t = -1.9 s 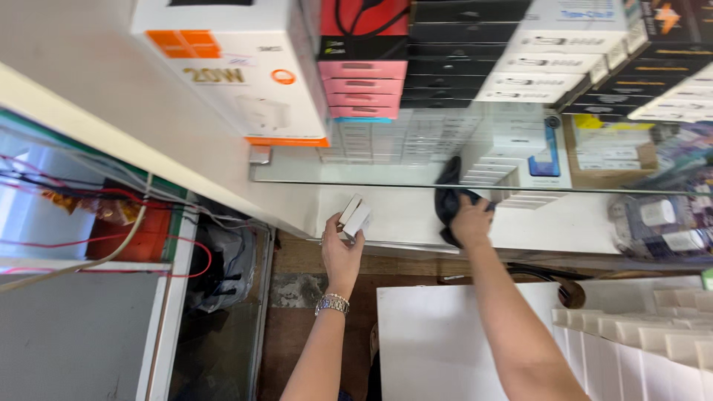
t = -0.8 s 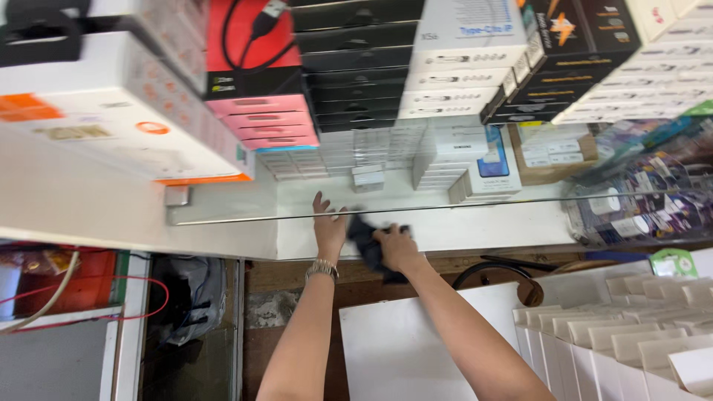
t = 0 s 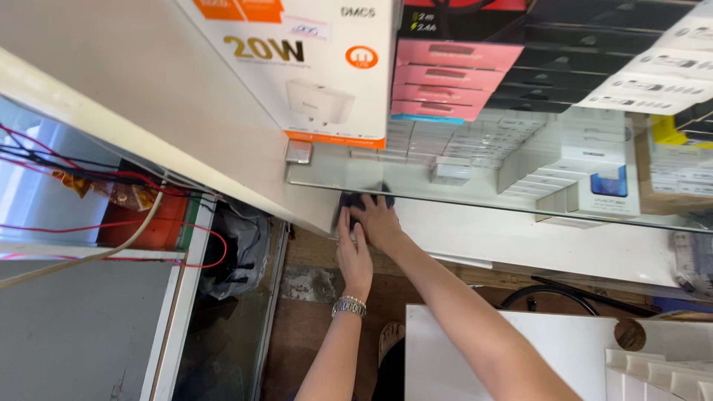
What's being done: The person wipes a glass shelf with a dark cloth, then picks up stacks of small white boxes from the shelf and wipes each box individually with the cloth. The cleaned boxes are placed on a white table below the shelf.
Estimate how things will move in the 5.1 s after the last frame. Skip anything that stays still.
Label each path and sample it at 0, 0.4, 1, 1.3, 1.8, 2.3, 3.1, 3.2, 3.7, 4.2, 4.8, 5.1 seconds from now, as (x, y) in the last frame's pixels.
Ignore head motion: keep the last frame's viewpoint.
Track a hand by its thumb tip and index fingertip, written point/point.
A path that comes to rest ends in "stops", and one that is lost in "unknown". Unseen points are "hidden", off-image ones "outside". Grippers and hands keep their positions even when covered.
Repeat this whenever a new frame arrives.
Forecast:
dark grey cloth: (363, 203) (381, 239) (524, 231) (496, 225) (480, 227) (396, 226) (597, 335) (628, 362) outside outside outside outside
left hand: (358, 225)/(345, 209) (361, 223)/(354, 211) (449, 231)/(447, 225) (452, 230)/(449, 223) (433, 229)/(427, 219) (395, 216)/(388, 209) (606, 311)/(572, 274) (638, 339)/(598, 299) outside outside outside outside
right hand: (367, 232)/(353, 207) (385, 245)/(373, 227) (503, 243)/(526, 220) (497, 241)/(515, 210) (470, 244)/(487, 216) (395, 255)/(388, 229) (599, 355)/(620, 317) (628, 384)/(653, 341) outside outside outside outside

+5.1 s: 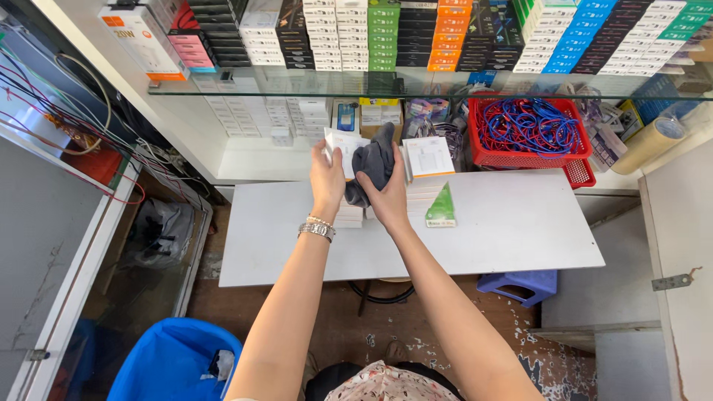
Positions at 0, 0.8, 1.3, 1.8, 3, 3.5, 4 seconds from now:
dark grey cloth: (372, 165) (475, 201) (512, 218) (488, 208) (366, 237) (392, 228) (396, 212)
white box with orange stripe: (345, 153) (418, 205) (439, 216) (448, 216) (310, 240) (320, 241) (310, 239)
left hand: (336, 150)/(326, 144) (394, 193)/(422, 189) (446, 231)/(441, 209) (453, 238)/(448, 216) (294, 233)/(290, 236) (309, 218)/(290, 218) (352, 168)/(329, 163)
right hand: (358, 175)/(395, 142) (469, 200)/(477, 180) (507, 211)/(517, 195) (502, 208)/(498, 189) (368, 243)/(371, 224) (395, 234)/(404, 217) (408, 214)/(418, 200)

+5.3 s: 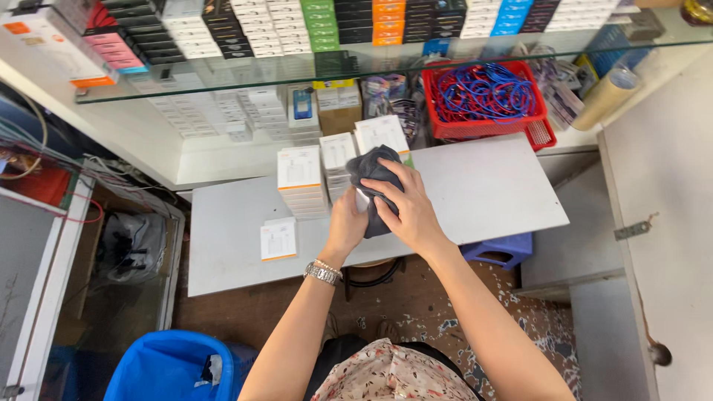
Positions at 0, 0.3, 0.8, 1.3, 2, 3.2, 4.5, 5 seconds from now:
dark grey cloth: (378, 184) (393, 204) (394, 200) (413, 207) (366, 227) (356, 208) (422, 174) (356, 199)
white box with orange stripe: (361, 200) (377, 212) (381, 201) (382, 190) (270, 237) stops
white box with orange stripe: (299, 167) (299, 167) (299, 167) (299, 167) (299, 167) (273, 175) (389, 196) (319, 197)
left hand: (373, 202)/(365, 192) (386, 218)/(380, 201) (392, 207)/(381, 190) (378, 185)/(371, 173) (270, 232)/(258, 226) (273, 169)/(267, 167) (392, 208)/(384, 184) (297, 190)/(308, 184)
right hand: (379, 203)/(369, 184) (395, 202)/(388, 190) (405, 205)/(401, 191) (407, 203)/(414, 184) (368, 220)/(373, 205) (361, 200)/(370, 184) (422, 173)/(432, 159) (347, 206)/(361, 172)

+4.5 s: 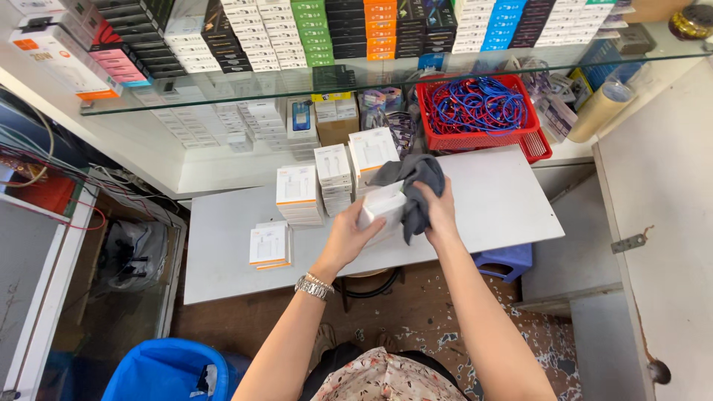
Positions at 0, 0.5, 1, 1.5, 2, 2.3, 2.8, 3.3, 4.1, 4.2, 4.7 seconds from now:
dark grey cloth: (416, 187) (349, 212) (331, 235) (346, 229) (340, 221) (305, 216) (389, 212) (391, 209) (406, 208) (401, 215) (385, 209)
white box with orange stripe: (382, 208) (314, 209) (263, 244) stops
white box with orange stripe: (296, 184) (296, 184) (296, 184) (293, 190) (256, 190) (286, 201) (345, 222) (368, 224) (378, 222) (367, 218) (349, 217)
left hand: (384, 220)/(377, 197) (293, 203)/(304, 197) (249, 234)/(240, 236) (297, 186)/(274, 184) (268, 192)/(255, 192) (285, 208)/(311, 201) (346, 225)/(342, 208) (375, 242)/(363, 211) (377, 224)/(365, 207) (365, 209)/(361, 200) (331, 211)/(344, 212)
right hand: (415, 185)/(426, 172) (339, 219)/(354, 185) (326, 236)/(335, 211) (340, 230)/(354, 207) (335, 221)/(350, 196) (300, 234)/(292, 209) (386, 205)/(402, 184) (384, 208)/(399, 178) (416, 190)/(398, 188) (411, 198)/(393, 192) (375, 208)/(395, 187)

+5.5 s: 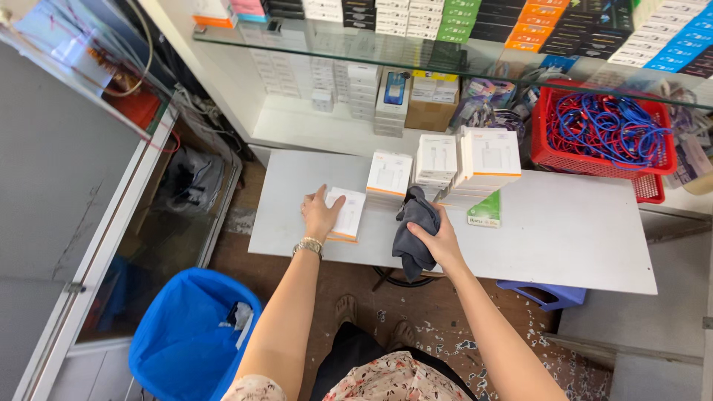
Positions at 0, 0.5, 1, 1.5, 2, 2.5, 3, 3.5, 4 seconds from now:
dark grey cloth: (416, 232) (445, 236) (440, 215) (422, 210) (460, 205) (463, 204) (444, 234) (430, 227) (433, 224)
white box with orange stripe: (390, 173) (392, 169) (387, 149) (380, 198) (420, 230) (444, 229) (397, 203) (341, 203) (334, 204)
left hand: (342, 199)/(323, 184) (406, 180)/(364, 151) (403, 168)/(357, 133) (374, 190)/(379, 180) (419, 228)/(412, 208) (446, 241)/(439, 218) (383, 188)/(375, 179) (343, 192)/(325, 177) (402, 199)/(379, 149)
right hand: (408, 224)/(423, 204) (441, 225)/(461, 211) (449, 206)/(456, 191) (411, 207)/(433, 175) (463, 189)/(475, 171) (455, 214)/(484, 179) (432, 240)/(446, 201) (422, 223)/(439, 198) (426, 219)/(447, 199)

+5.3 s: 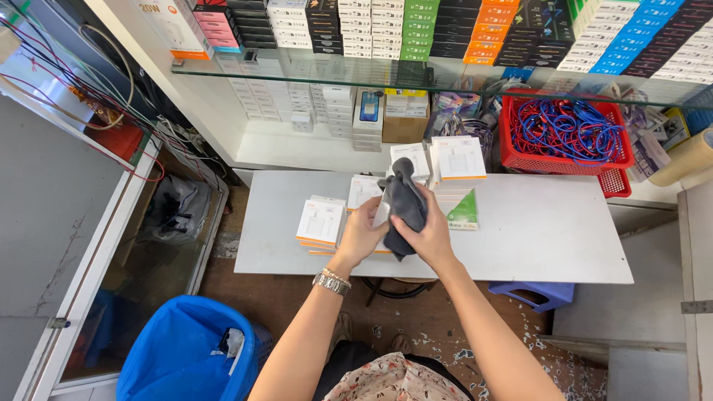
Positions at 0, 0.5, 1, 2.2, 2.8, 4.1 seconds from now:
dark grey cloth: (403, 207) (433, 219) (400, 222) (393, 223) (419, 233) (397, 228)
white box with orange stripe: (382, 212) (386, 218) (362, 206) (323, 216) (323, 225) (323, 225)
left hand: (389, 224)/(384, 199) (382, 213)/(369, 195) (367, 205)/(354, 200) (310, 203)/(301, 194) (372, 186)/(360, 186) (377, 189)/(359, 168)
right hand: (394, 219)/(414, 185) (429, 210)/(439, 189) (394, 237)/(417, 198) (384, 214)/(403, 192) (415, 223)/(429, 208) (407, 210)/(409, 210)

